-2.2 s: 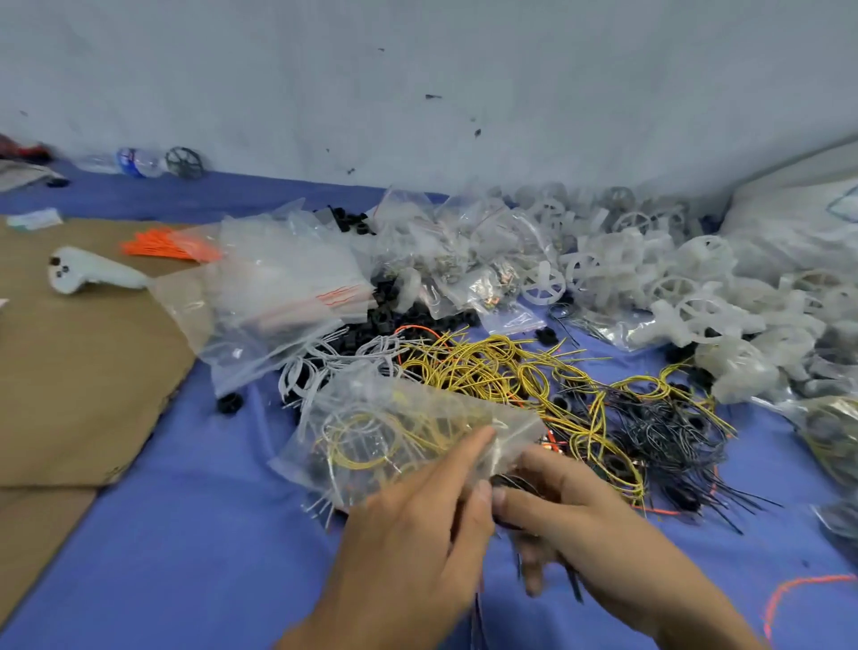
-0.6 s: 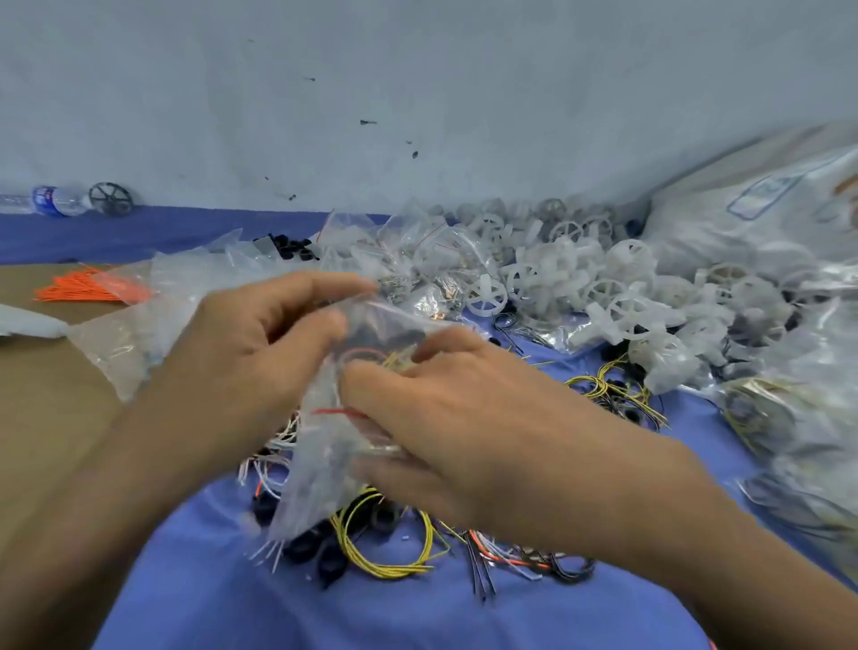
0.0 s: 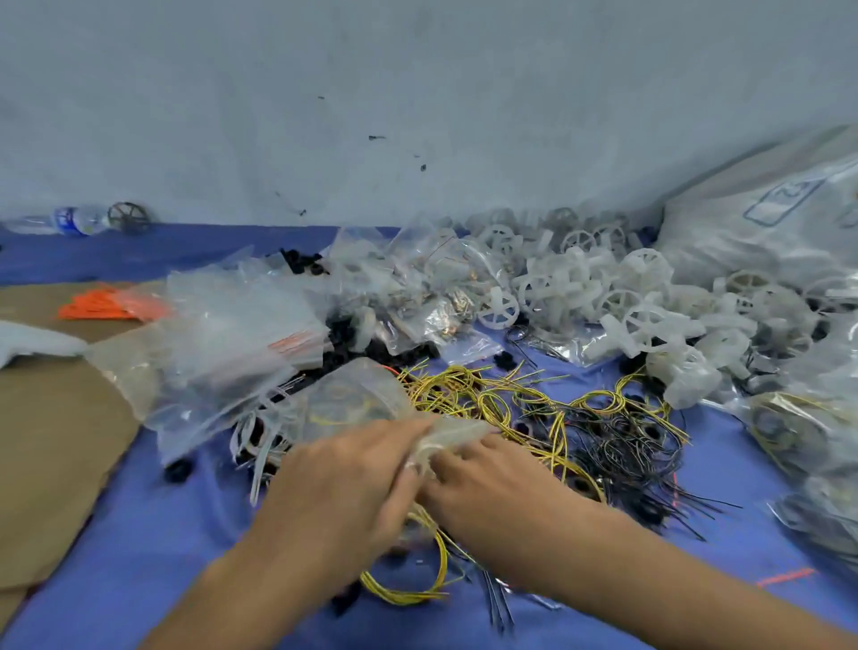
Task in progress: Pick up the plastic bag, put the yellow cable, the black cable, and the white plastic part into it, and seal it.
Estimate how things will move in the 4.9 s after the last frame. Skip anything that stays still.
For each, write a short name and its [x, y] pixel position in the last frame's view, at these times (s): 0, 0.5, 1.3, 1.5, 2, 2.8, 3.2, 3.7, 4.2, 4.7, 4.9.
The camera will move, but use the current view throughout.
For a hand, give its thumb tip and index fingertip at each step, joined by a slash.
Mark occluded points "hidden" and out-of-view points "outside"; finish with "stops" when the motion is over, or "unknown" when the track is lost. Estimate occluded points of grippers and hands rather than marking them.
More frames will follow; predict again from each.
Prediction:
clear zip bag with red seal: [369, 422] [391, 446] [374, 431] [370, 431] [372, 440] [353, 444] [357, 440] [390, 451] stops
coiled black cable: hidden [359, 416] [338, 398] [333, 402] [335, 417] hidden hidden hidden hidden hidden hidden
small clear hardware packet: hidden hidden [427, 299] [470, 259] [502, 354] [417, 401] [360, 432] hidden hidden hidden hidden
small black plastic cap: [523, 545] [523, 545] [523, 545] [523, 545] [523, 545] [523, 545] [523, 545] [523, 545] [535, 548] [561, 476] hidden
left hand: [417, 466]/[433, 435] [416, 472]/[434, 427] [407, 463]/[424, 422] [404, 458]/[422, 420] [418, 468]/[426, 407] [425, 481]/[439, 417] [412, 469]/[429, 416] [427, 451]/[441, 408] [429, 450]/[445, 407] [424, 454]/[438, 407] [424, 454]/[435, 408]
right hand: [453, 509]/[430, 495] [456, 376]/[461, 385] [426, 303]/[426, 303] [468, 251]/[457, 245] [509, 324]/[495, 321] unknown

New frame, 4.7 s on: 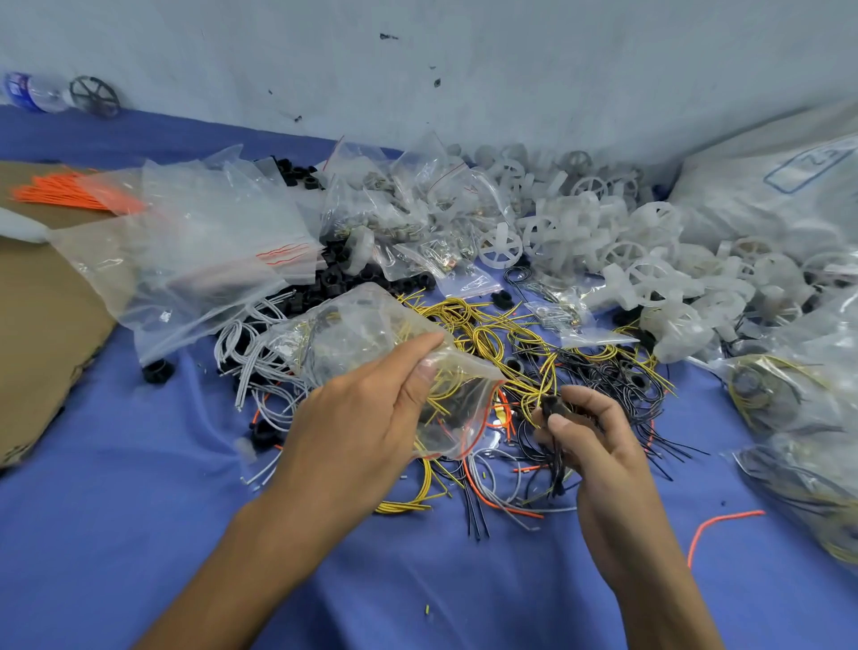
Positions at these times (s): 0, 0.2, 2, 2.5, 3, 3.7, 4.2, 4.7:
clear zip bag with red seal: [391, 355] [391, 356] hidden hidden [415, 349] [381, 353] [361, 356] [384, 366]
white plastic spoked wheel: [653, 281] [653, 281] [653, 281] [631, 266] [590, 270] [451, 418] [347, 385] [344, 382]
white plastic spoked wheel: hidden hidden hidden hidden [576, 302] [517, 352] stops
right hand: [551, 423]/[554, 399] [545, 417]/[538, 397] [510, 411]/[480, 380] [603, 292]/[627, 280] [605, 257]/[582, 272] [470, 430]/[439, 402] [368, 405]/[347, 351] [529, 360]/[510, 351]

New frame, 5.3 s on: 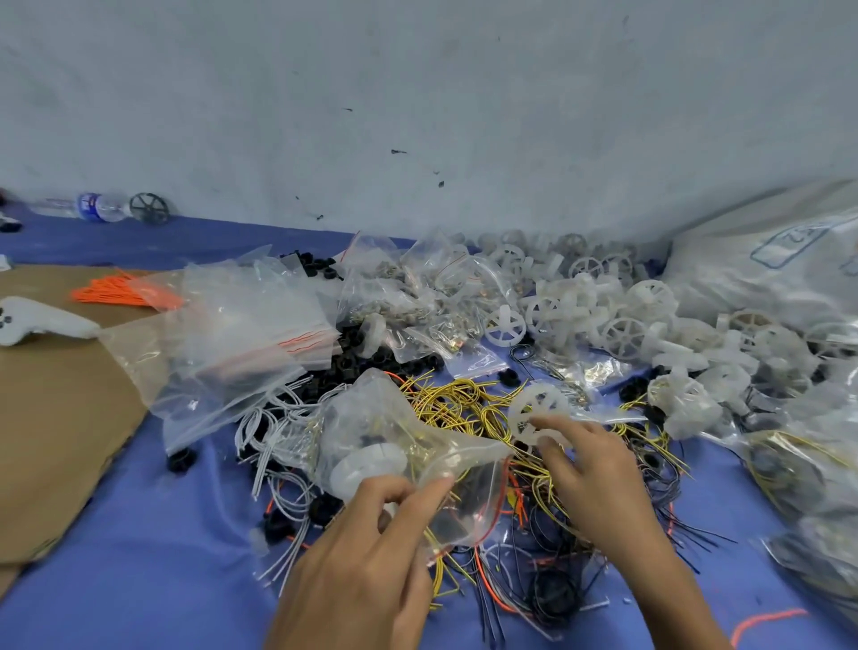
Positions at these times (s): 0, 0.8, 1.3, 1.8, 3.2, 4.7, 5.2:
clear zip bag with red seal: [402, 462] [393, 444] [405, 455] [433, 407] [467, 462] outside hidden
white plastic spoked wheel: [369, 472] [354, 479] [354, 478] [412, 499] [403, 564] hidden hidden
white plastic spoked wheel: [539, 414] [432, 463] [428, 490] [413, 436] [420, 511] hidden hidden
left hand: [424, 578]/[464, 491] [421, 632]/[468, 490] [378, 553]/[400, 545] [326, 310]/[319, 299] [353, 388]/[349, 376] unknown
right hand: [544, 435]/[524, 416] [428, 525]/[410, 449] [482, 477]/[478, 462] [522, 281]/[491, 265] [462, 392]/[467, 392] unknown

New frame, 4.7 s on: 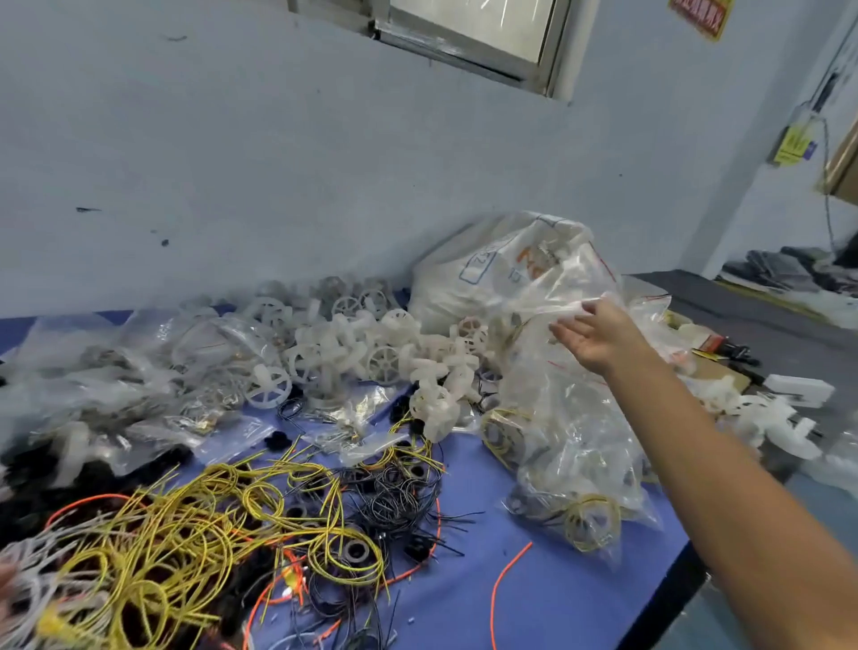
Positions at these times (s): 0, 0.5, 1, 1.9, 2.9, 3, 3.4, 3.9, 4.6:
clear zip bag with red seal: outside outside outside [61, 518] [81, 536] [84, 538] outside outside outside
coiled yellow cable: hidden hidden hidden [166, 560] [145, 574] [126, 547] [91, 569] [109, 605] [103, 605]
coiled yellow cable: hidden hidden hidden hidden hidden [224, 479] [212, 483] [282, 371] [274, 360]

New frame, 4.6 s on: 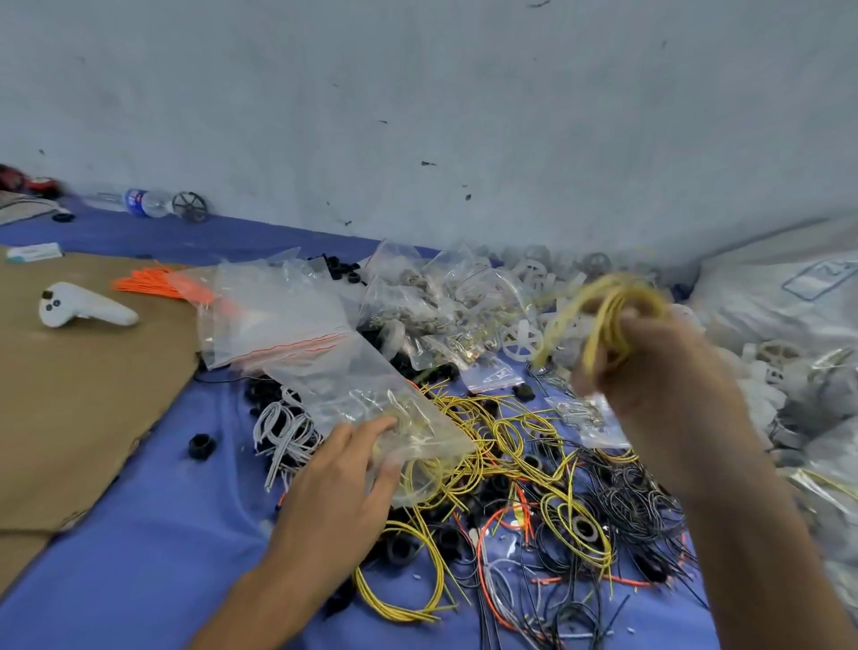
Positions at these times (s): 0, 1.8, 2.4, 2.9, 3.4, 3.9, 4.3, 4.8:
clear zip bag with red seal: [375, 409] [396, 362] [366, 333] [372, 334] [422, 378] [384, 388] [402, 409] [435, 436]
coiled yellow cable: [418, 456] hidden [371, 339] [375, 341] hidden hidden hidden [454, 465]
coiled yellow cable: [610, 319] hidden [369, 339] [373, 341] hidden hidden hidden [452, 459]
coiled white cable: hidden hidden [348, 420] [381, 406] [480, 420] [393, 392] [402, 395] hidden
left hand: [404, 456]/[405, 419] [352, 352]/[370, 330] [311, 302]/[331, 287] [320, 309]/[339, 294] [394, 377]/[396, 340] [406, 448]/[423, 403] [394, 466]/[416, 415] [412, 460]/[417, 407]
right hand: [612, 324]/[577, 316] [378, 383]/[365, 358] [340, 419]/[363, 429] [386, 389]/[380, 414] [481, 401]/[467, 427] [410, 350]/[394, 370] [409, 523]/[400, 508] [587, 487]/[580, 482]

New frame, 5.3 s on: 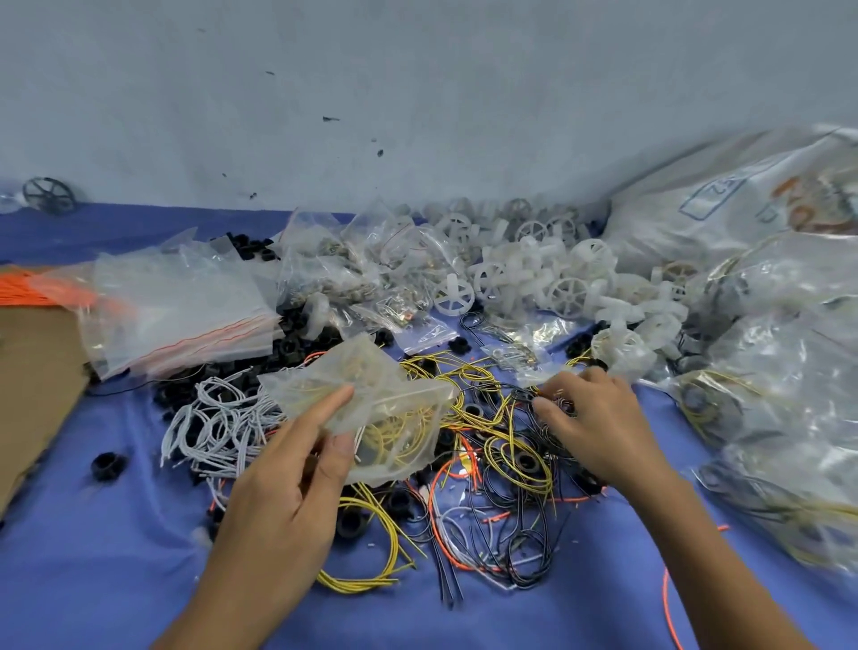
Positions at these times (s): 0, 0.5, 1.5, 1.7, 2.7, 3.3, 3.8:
clear zip bag with red seal: [369, 409] [374, 406] [344, 410] [343, 401] [365, 408] [354, 420] [346, 424]
coiled yellow cable: [395, 432] [398, 428] [323, 420] [325, 408] [342, 400] [345, 425] [336, 429]
coiled yellow cable: [389, 426] [390, 422] [323, 416] [325, 404] [342, 397] [345, 421] [336, 425]
coiled black cable: [563, 409] [585, 307] [341, 418] [337, 411] [346, 400] [350, 420] [343, 425]
small clear hardware packet: [530, 362] [530, 362] [530, 362] [530, 362] [571, 345] [423, 533] [401, 471]
left hand: [350, 442]/[355, 390] [368, 455]/[372, 395] [378, 482]/[397, 425] [357, 468]/[375, 410] [379, 464]/[396, 411] [397, 518]/[416, 455] [390, 518]/[418, 457]
right hand: [533, 399]/[539, 395] [588, 322]/[573, 331] [434, 463]/[414, 445] [360, 458]/[341, 462] [580, 295]/[565, 307] [423, 514]/[388, 452] [393, 457]/[370, 457]

